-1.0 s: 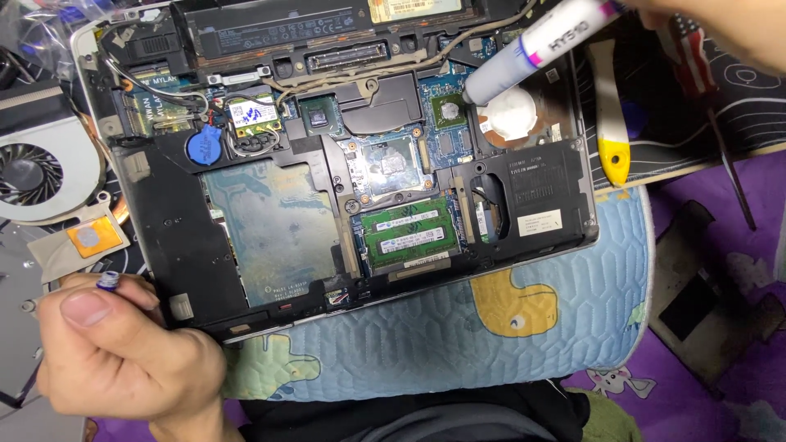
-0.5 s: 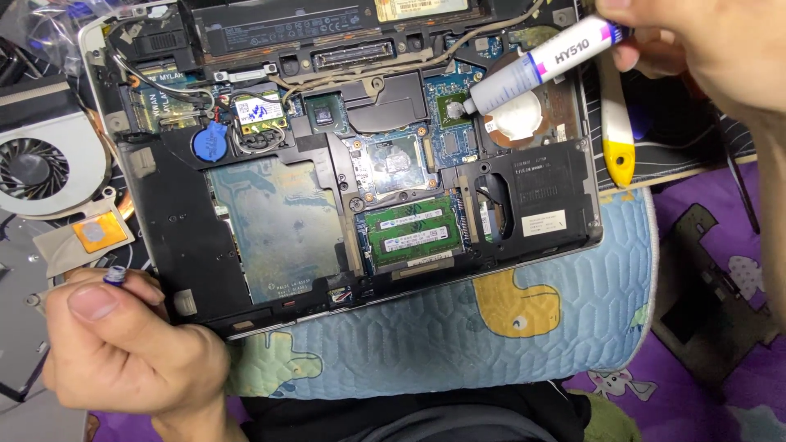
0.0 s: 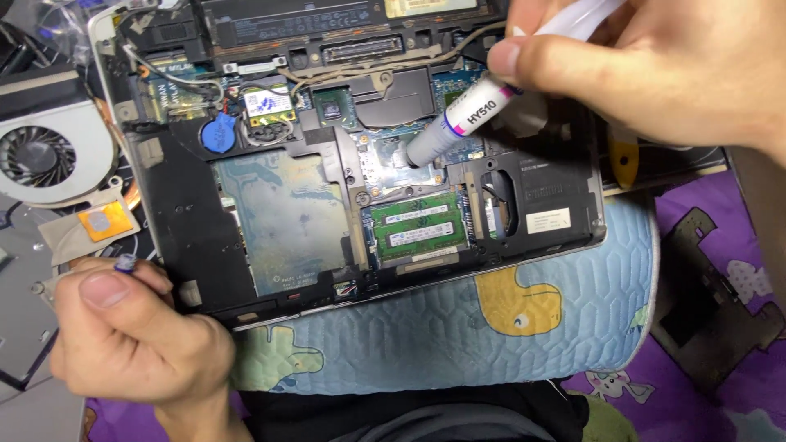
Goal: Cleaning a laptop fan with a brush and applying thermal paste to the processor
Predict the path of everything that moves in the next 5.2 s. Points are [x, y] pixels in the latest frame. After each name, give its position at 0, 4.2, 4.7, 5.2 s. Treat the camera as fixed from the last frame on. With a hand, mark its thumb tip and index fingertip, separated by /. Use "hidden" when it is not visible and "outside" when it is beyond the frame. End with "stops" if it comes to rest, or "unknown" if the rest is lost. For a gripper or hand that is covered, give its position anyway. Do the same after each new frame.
HY510 thermal paste syringe: [497, 88] hidden hidden [485, 73]

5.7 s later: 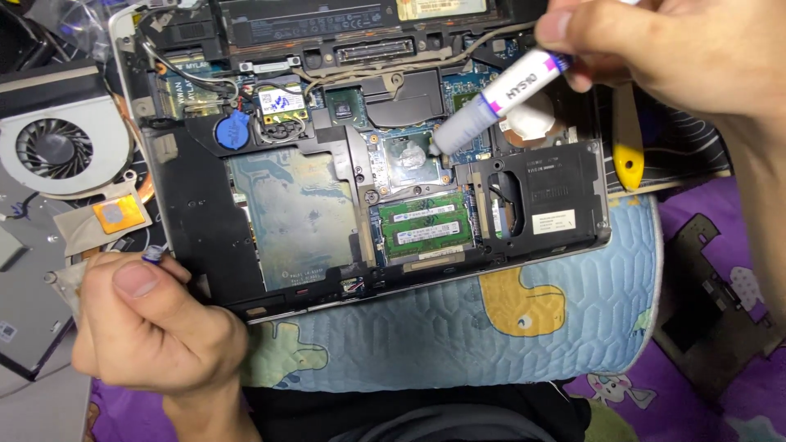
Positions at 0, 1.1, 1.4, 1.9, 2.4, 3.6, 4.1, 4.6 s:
HY510 thermal paste syringe: [518, 83] [499, 87] [504, 85] [477, 95] [527, 79] [586, 248] [581, 247] [584, 282]
small blue syringe cap: [154, 253] [158, 256] [159, 255] [161, 254] [161, 255] [466, 248] [480, 253] [478, 277]
left hand: [120, 270]/[175, 279] [131, 271]/[179, 282] [130, 270]/[179, 281] [130, 271]/[180, 282] [132, 271]/[182, 282] [459, 263]/[462, 233] [472, 264]/[474, 237] [475, 320]/[478, 280]
right hand: [544, 16]/[548, 45] [512, 38]/[534, 55] [517, 34]/[544, 51] [464, 68]/[496, 57] [617, 36]/[599, 15] [634, 261]/[621, 224] [624, 261]/[613, 225] [618, 295]/[604, 258]

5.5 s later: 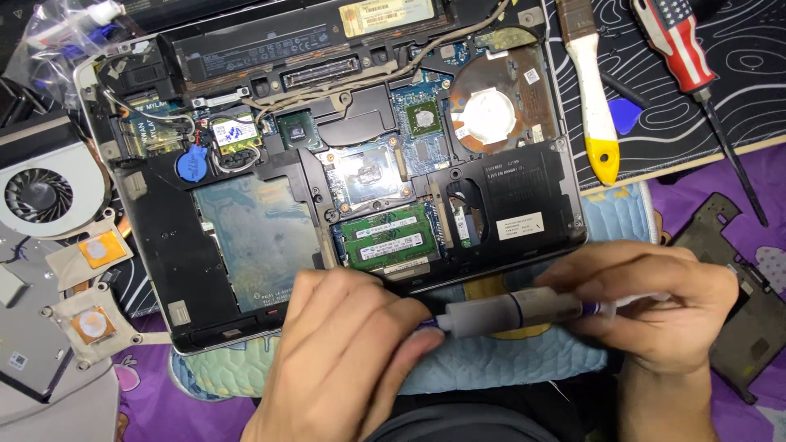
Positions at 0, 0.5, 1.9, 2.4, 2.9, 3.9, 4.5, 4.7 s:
HY510 thermal paste syringe: [547, 306] [541, 347] [661, 176] [706, 121] [769, 44] stops
laptop fan and heatsink assembly: [68, 228] [68, 228] [68, 228] [68, 228] [68, 228] [68, 228] [58, 240] [5, 257]
left hand: [442, 329]/[419, 319] [423, 374]/[425, 375] [441, 306]/[422, 299] [372, 304]/[313, 275] [367, 311]/[315, 287] [95, 370]/[149, 343] [88, 358]/[129, 319] [71, 385]/[95, 345]
right hand: [574, 322]/[584, 293] [581, 369]/[603, 345] [750, 206]/[709, 189] unknown

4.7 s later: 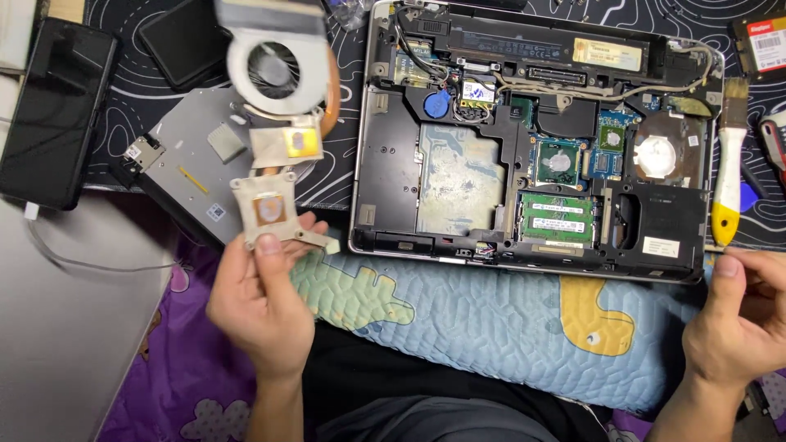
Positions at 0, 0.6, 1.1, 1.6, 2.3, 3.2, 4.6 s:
laptop fan and heatsink assembly: [280, 117] [461, 161] [617, 211] [636, 215] [637, 222] [632, 225] [347, 160]
left hand: [269, 240]/[284, 218] [381, 287]/[402, 287] [505, 298]/[510, 290] [522, 301]/[523, 291] [527, 303]/[528, 296] [520, 303]/[524, 298] [279, 299]/[329, 291]
right hand: [734, 257]/[730, 258] [663, 272]/[659, 256] [589, 291]/[601, 254] [589, 290]/[610, 252] [606, 269]/[621, 261] [589, 283]/[624, 268] [574, 258]/[540, 196]

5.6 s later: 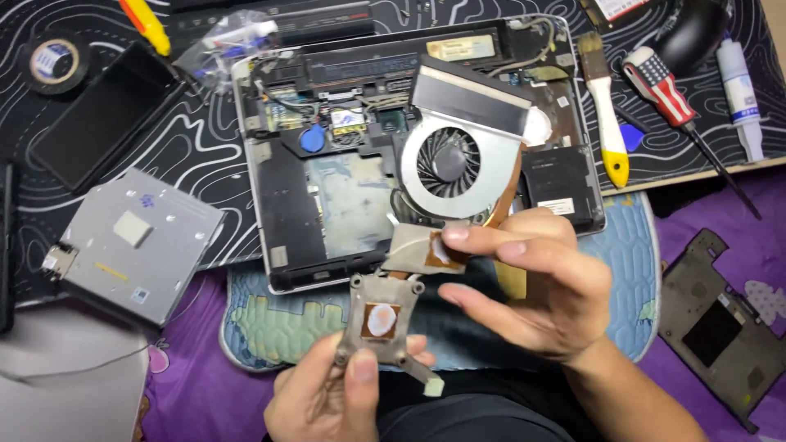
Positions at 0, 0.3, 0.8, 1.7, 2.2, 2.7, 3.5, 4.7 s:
laptop fan and heatsink assembly: [440, 215] [476, 213] [489, 216] [479, 223] [476, 220] [483, 220] [518, 228] [536, 228]
left hand: [366, 349]/[394, 328] [406, 351]/[420, 321] [415, 344]/[431, 319] [410, 347]/[427, 324] [415, 347]/[431, 320] [421, 350]/[437, 321] [441, 349]/[460, 329] [462, 348]/[482, 333]
right hand: [445, 298]/[513, 254] [484, 273]/[540, 248] [497, 276]/[649, 266] [494, 340]/[587, 289] [512, 348]/[571, 298] [537, 381]/[584, 308] [572, 363]/[613, 310] [619, 379]/[665, 323]

